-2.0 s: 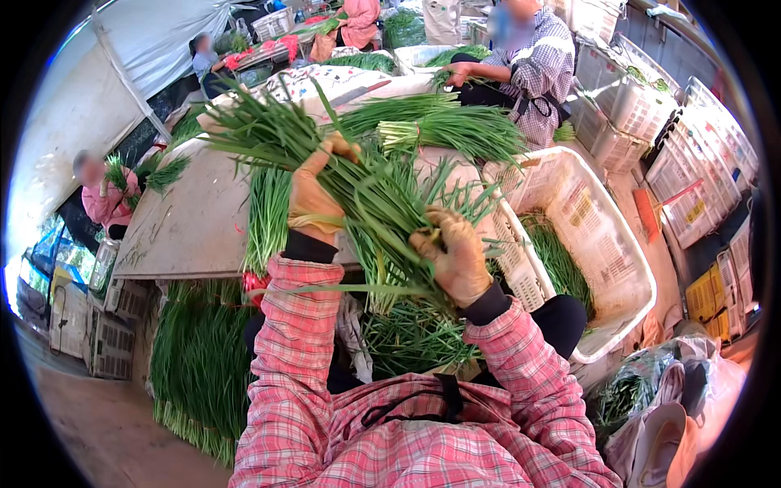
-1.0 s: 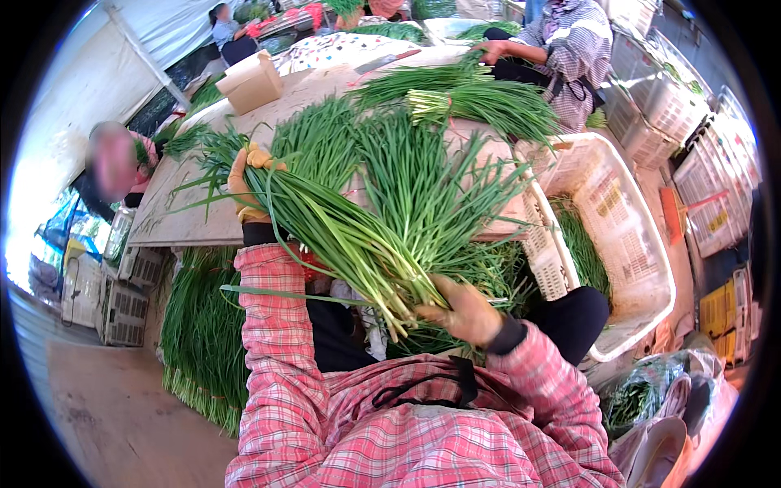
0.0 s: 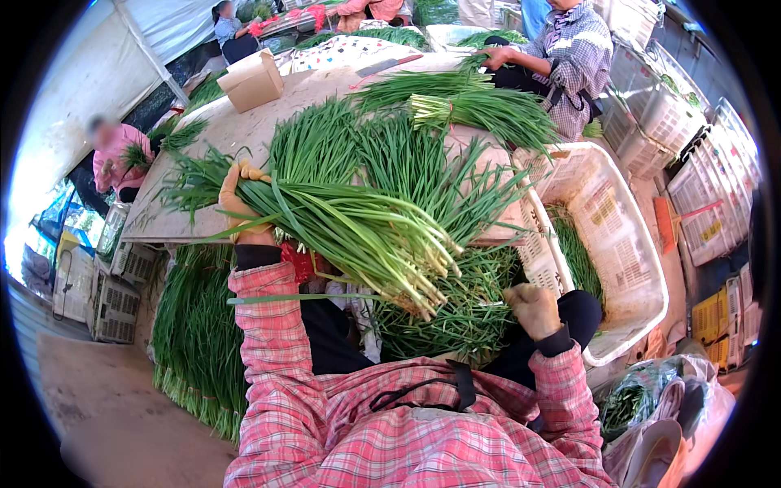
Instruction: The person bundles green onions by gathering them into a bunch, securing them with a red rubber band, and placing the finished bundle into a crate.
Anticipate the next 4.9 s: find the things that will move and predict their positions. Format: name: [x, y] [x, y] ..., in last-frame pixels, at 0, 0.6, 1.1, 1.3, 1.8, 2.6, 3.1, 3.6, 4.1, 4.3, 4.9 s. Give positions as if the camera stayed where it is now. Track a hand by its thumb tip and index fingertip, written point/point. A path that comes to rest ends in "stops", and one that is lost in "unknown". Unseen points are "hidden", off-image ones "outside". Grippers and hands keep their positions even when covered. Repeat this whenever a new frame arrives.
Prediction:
bunch of green onions: [332, 226] [344, 234] [323, 242] [314, 240] [308, 227] [328, 226] [312, 242] [317, 260] [320, 278] [307, 275] [331, 285]
left hand: [236, 166]/[241, 173] [250, 194]/[257, 199] [230, 211]/[237, 215] [225, 209]/[232, 210] [210, 201]/[217, 206] [221, 184]/[231, 188] [209, 207]/[216, 208] [214, 211]/[222, 214] [228, 227]/[234, 233] [213, 234]/[216, 239] [242, 219]/[249, 224]
right hand: [509, 293]/[514, 295] [434, 241]/[443, 239] [410, 285]/[424, 263] [395, 257]/[398, 250] [500, 314]/[503, 307] [422, 230]/[425, 220] [498, 275]/[499, 266] [414, 290]/[408, 270] [461, 299]/[466, 294] [489, 320]/[495, 311] [430, 318]/[418, 313]

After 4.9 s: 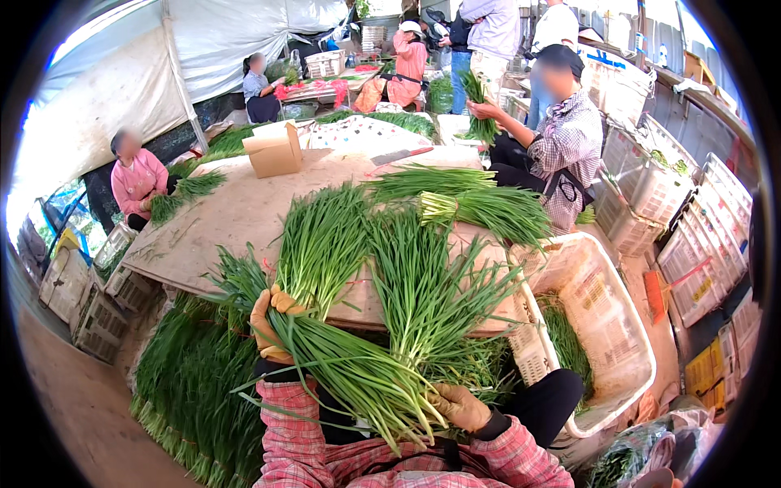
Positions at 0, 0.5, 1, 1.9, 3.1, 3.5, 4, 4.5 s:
bunch of green onions: [342, 362] [336, 358] [353, 356] [324, 353] [328, 355] [331, 370] [315, 361] [313, 360]
left hand: [265, 290]/[271, 296] [253, 293]/[260, 294] [268, 297]/[276, 303] [238, 324]/[243, 324] [290, 304]/[296, 305] [234, 313]/[244, 317] [224, 336]/[230, 335] [224, 340]/[229, 339]
right hand: [428, 398]/[417, 394] [462, 397]/[459, 398] [428, 384]/[424, 377] [413, 374]/[419, 353] [367, 402]/[382, 388] [400, 423]/[395, 420] [467, 411]/[476, 391] [469, 382]/[471, 378]

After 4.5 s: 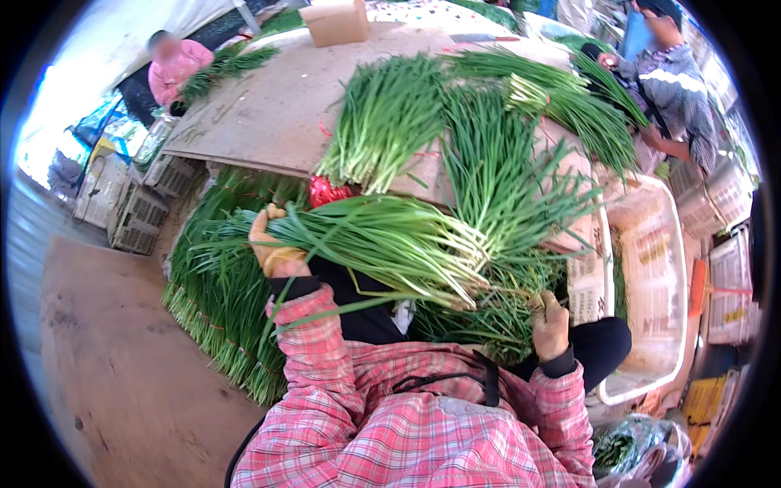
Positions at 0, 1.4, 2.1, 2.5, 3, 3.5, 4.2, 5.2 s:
bunch of green onions: [364, 239] [398, 200] [395, 204] [369, 207] [360, 212] [371, 222] [395, 197] [409, 203]
left hand: [262, 211]/[267, 210] [278, 185]/[285, 183] [273, 184]/[283, 181] [253, 192]/[258, 188] [248, 189]/[252, 183] [272, 174]/[280, 176] [283, 177]/[287, 177] [294, 182]/[300, 185]
right hand: [532, 301]/[534, 297] [457, 242]/[445, 240] [460, 250]/[448, 252] [509, 319]/[514, 312] [544, 265]/[547, 260] [480, 299]/[487, 288] [475, 268]/[459, 281] [499, 276]/[487, 267]

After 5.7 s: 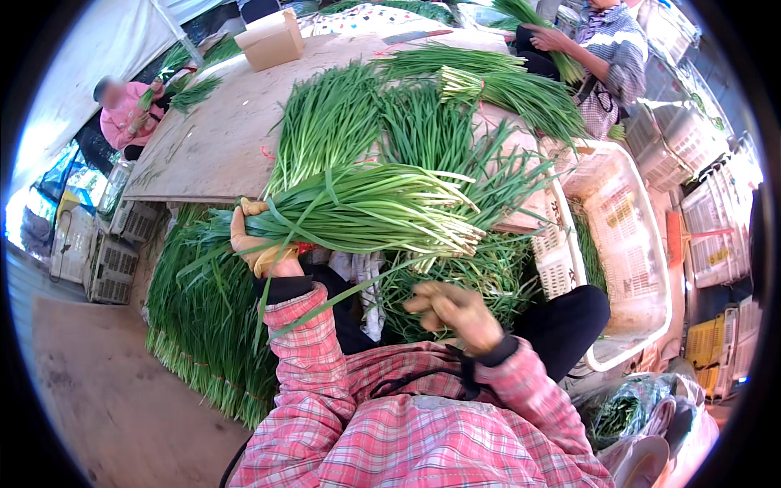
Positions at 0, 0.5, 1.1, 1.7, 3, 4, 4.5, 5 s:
bunch of green onions: [354, 210] [328, 205] [316, 218] [327, 220] [339, 215] [324, 228] [349, 240] [342, 225]
left hand: [242, 209]/[243, 202] [222, 212]/[229, 211] [208, 216]/[217, 216] [220, 211]/[227, 212] [225, 195]/[232, 196] [225, 197]/[230, 199] [255, 195]/[261, 194] [250, 203]/[259, 203]
right hand: [436, 296]/[421, 288] [482, 298]/[485, 280] [471, 269]/[477, 273] [418, 276]/[427, 277] [391, 274]/[399, 247] [407, 276]/[423, 225] [509, 252]/[508, 249] [405, 266]/[409, 229]

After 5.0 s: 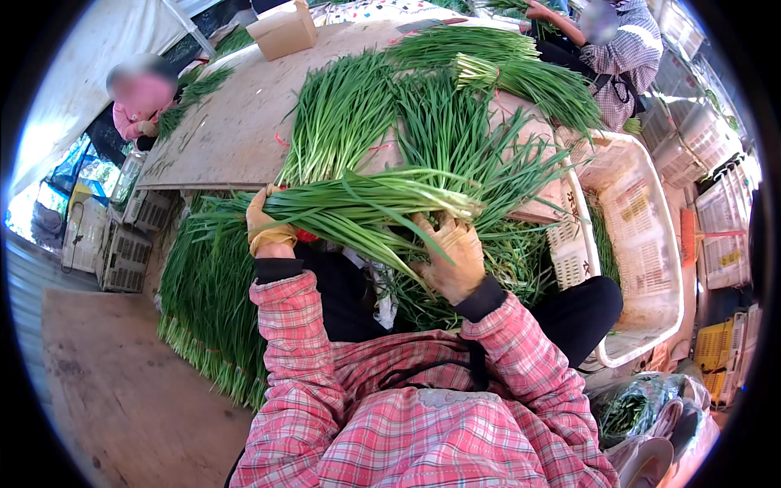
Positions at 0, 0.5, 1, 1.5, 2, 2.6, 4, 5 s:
bunch of green onions: [356, 211] [357, 226] [355, 234] [352, 228] [335, 235] [314, 272] [307, 266] [307, 261]
left hand: [263, 189]/[272, 189] [266, 215]/[271, 213] [257, 224]/[260, 220] [251, 224]/[258, 220] [232, 222]/[235, 215] [207, 221]/[213, 217] [193, 197]/[201, 201] [212, 208]/[213, 217]
right hand: [419, 252]/[423, 215] [411, 250]/[409, 246] [455, 322]/[446, 315] [388, 256]/[381, 256] [507, 282]/[519, 255] [480, 307]/[477, 299] [399, 266]/[392, 276] [470, 302]/[472, 300]

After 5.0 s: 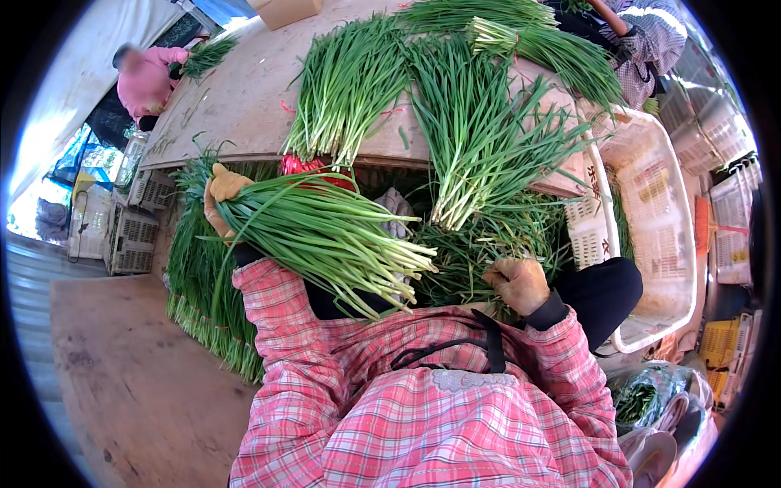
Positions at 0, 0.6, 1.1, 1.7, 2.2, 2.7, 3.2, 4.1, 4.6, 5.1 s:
bunch of green onions: [315, 232] [332, 222] [335, 217] [349, 210] [369, 223] [345, 204] [342, 204] [324, 184] [312, 205] [325, 190]
left hand: [212, 180]/[213, 190] [221, 175]/[225, 183] [228, 170]/[229, 175] [239, 177]/[240, 177] [270, 165]/[275, 151] [245, 166]/[253, 152] [236, 170]/[243, 158] [210, 175]/[216, 166] [197, 155]/[200, 156] [208, 156]/[216, 150]
right hand: [487, 277]/[490, 274] [481, 256]/[475, 263] [439, 250]/[433, 246] [425, 256]/[421, 231] [456, 277]/[440, 246] [512, 280]/[512, 259] [495, 255]/[492, 252] [471, 336]/[459, 339] [476, 246]/[480, 200] [450, 250]/[432, 222]

